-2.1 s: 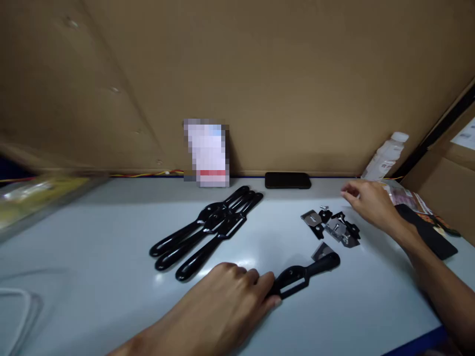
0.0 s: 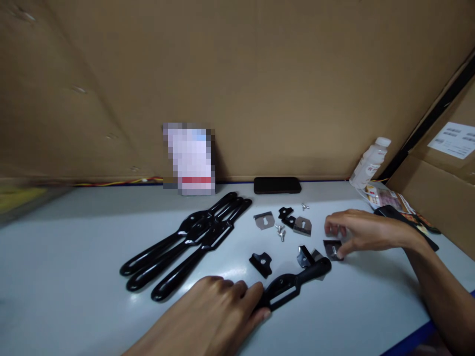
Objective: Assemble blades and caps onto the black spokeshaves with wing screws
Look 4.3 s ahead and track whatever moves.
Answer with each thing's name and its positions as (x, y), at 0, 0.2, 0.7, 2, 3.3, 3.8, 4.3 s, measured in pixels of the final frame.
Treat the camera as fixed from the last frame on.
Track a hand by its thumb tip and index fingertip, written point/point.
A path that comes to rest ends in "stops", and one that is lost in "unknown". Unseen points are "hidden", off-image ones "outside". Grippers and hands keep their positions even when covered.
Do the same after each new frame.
slotted steel blade: (332, 249) (330, 248) (302, 229) (302, 220) (284, 275) (279, 291) (280, 289)
left hand: (259, 305)/(246, 317) (256, 307)/(246, 318) (258, 306)/(247, 319) (258, 304)/(248, 316) (266, 308)/(242, 312) (269, 306)/(240, 309) (270, 308)/(247, 311)
right hand: (339, 251)/(331, 237) (335, 259)/(332, 243) (302, 236)/(296, 238) (304, 230)/(301, 231) (284, 267)/(292, 263) (281, 280)/(284, 286) (283, 277)/(285, 286)

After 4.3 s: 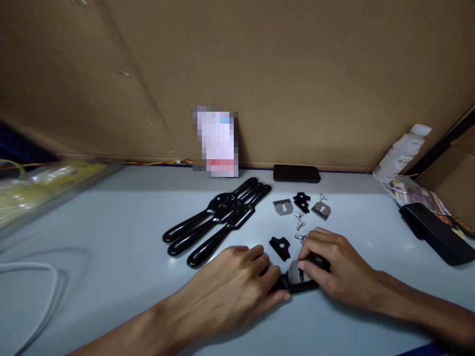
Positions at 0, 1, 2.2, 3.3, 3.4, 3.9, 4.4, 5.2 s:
black blade cap: hidden (328, 243) (324, 215) (301, 275) stops
silver wing screw: (300, 225) (300, 225) (300, 225) (300, 225) (300, 225) (298, 224) (304, 224) (304, 241)
left hand: (289, 290)/(266, 288) (281, 281)/(266, 288) (282, 283)/(265, 288) (283, 285)/(263, 287) (281, 285)/(263, 288) (274, 286)/(265, 289) stops
right hand: (301, 262)/(303, 271) (332, 250)/(324, 239) (328, 204)/(322, 216) (309, 240)/(300, 246) (316, 218)/(307, 221) (303, 226)/(295, 220) (309, 222)/(308, 228) (313, 237)/(316, 248)

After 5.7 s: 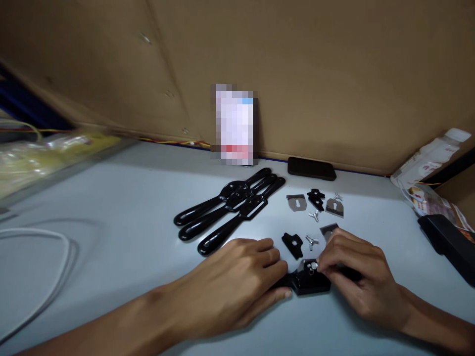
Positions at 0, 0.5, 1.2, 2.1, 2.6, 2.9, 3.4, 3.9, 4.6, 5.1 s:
right hand: (327, 262)/(322, 280) (329, 268)/(305, 272) (312, 264)/(308, 275) (310, 261)/(310, 272) (317, 269)/(312, 272) (314, 259)/(310, 271) (315, 270)/(315, 278) (318, 269)/(307, 277) (315, 260)/(322, 276) (317, 265)/(313, 273)

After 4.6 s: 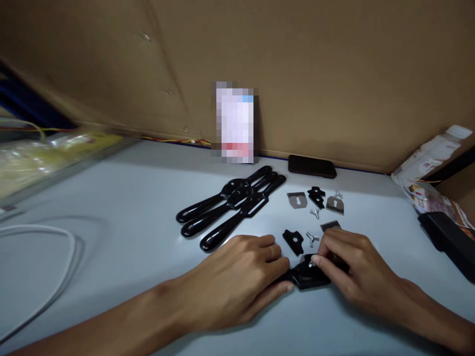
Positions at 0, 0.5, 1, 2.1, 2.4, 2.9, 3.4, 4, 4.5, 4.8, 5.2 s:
left hand: (290, 281)/(274, 285) (290, 281)/(272, 286) (290, 281)/(271, 286) (291, 282)/(271, 287) (290, 283)/(272, 288) (290, 282)/(272, 287) (290, 282)/(272, 287) (288, 280)/(286, 275) (277, 272)/(291, 271) (278, 272)/(295, 266) (277, 269)/(296, 264)
right hand: (315, 256)/(323, 272) (318, 260)/(313, 268) (311, 260)/(300, 263) (321, 251)/(321, 265) (317, 256)/(317, 269) (320, 260)/(326, 279) (323, 262)/(312, 273) (320, 256)/(318, 269) (320, 259)/(318, 271) (321, 252)/(317, 263) (321, 254)/(325, 274)

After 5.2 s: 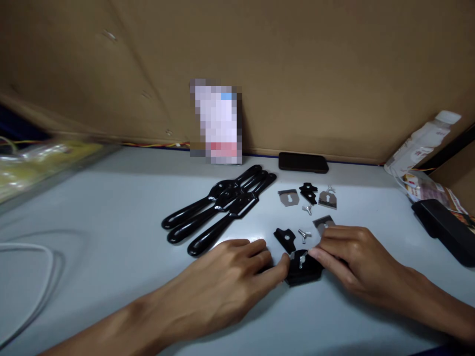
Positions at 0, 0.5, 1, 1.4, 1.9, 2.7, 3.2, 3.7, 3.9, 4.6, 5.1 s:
black spokeshave: (304, 271) (303, 272) (302, 272) (302, 273) (302, 273) (306, 272) (309, 274) (372, 240) (378, 232) stops
black spokeshave: (243, 204) (243, 204) (243, 204) (243, 204) (243, 204) (243, 204) (243, 204) (243, 204) (243, 204) (248, 207) (277, 234)
slotted steel blade: (324, 223) (324, 223) (324, 223) (324, 223) (324, 223) (324, 223) (324, 223) (324, 223) (325, 227) (307, 232) (303, 229)
silver wing screw: (302, 260) (302, 261) (302, 261) (302, 261) (302, 262) (378, 227) stops
left hand: (268, 268)/(288, 262) (271, 272)/(286, 266) (271, 271)/(284, 265) (266, 269)/(285, 264) (268, 270)/(287, 265) (274, 271)/(285, 266) (283, 293)/(290, 270) (274, 267)/(290, 258) (277, 265)/(286, 264) (263, 236)/(273, 218) (260, 240)/(280, 228)
right hand: (311, 250)/(318, 269) (310, 254)/(320, 272) (309, 261)/(303, 262) (309, 262)/(304, 262) (303, 264)/(309, 265) (317, 237)/(319, 251) (301, 292)/(291, 268) (381, 231)/(357, 235) (336, 232)/(333, 232) (316, 245)/(311, 237) (317, 251)/(307, 244)

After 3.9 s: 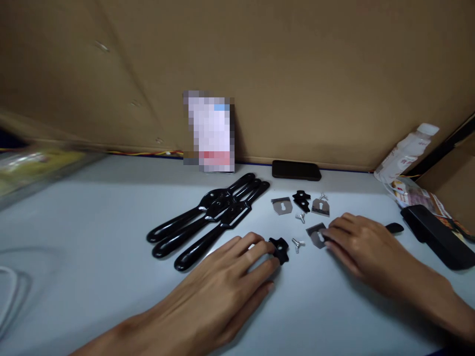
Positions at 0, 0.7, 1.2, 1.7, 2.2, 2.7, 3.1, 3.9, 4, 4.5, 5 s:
black spokeshave: (235, 215) (240, 217) (268, 245) (272, 241) (272, 240) (272, 241) (272, 241) (277, 245) (282, 264) (288, 281) (288, 282)
slotted steel blade: (318, 235) (301, 241) (298, 238) (303, 245) (316, 245) (319, 247) (323, 251) (323, 264) (328, 254) (298, 264) (292, 269)
left hand: (270, 277)/(279, 275) (255, 246)/(266, 227) (252, 251)/(273, 238) (255, 248)/(270, 235) (254, 249)/(270, 237) (250, 248)/(268, 233) (249, 248)/(269, 235) (252, 255)/(275, 237) (247, 273)/(282, 250) (267, 275)/(280, 266) (265, 278)/(277, 272)
right hand: (329, 240)/(326, 240) (309, 254)/(305, 246) (310, 260)/(301, 253) (310, 259)/(309, 264) (327, 251)/(317, 243) (327, 253)/(318, 242) (324, 255)/(321, 247) (331, 254)/(321, 261) (331, 253)/(323, 256) (301, 260)/(296, 267) (294, 263)/(285, 275)

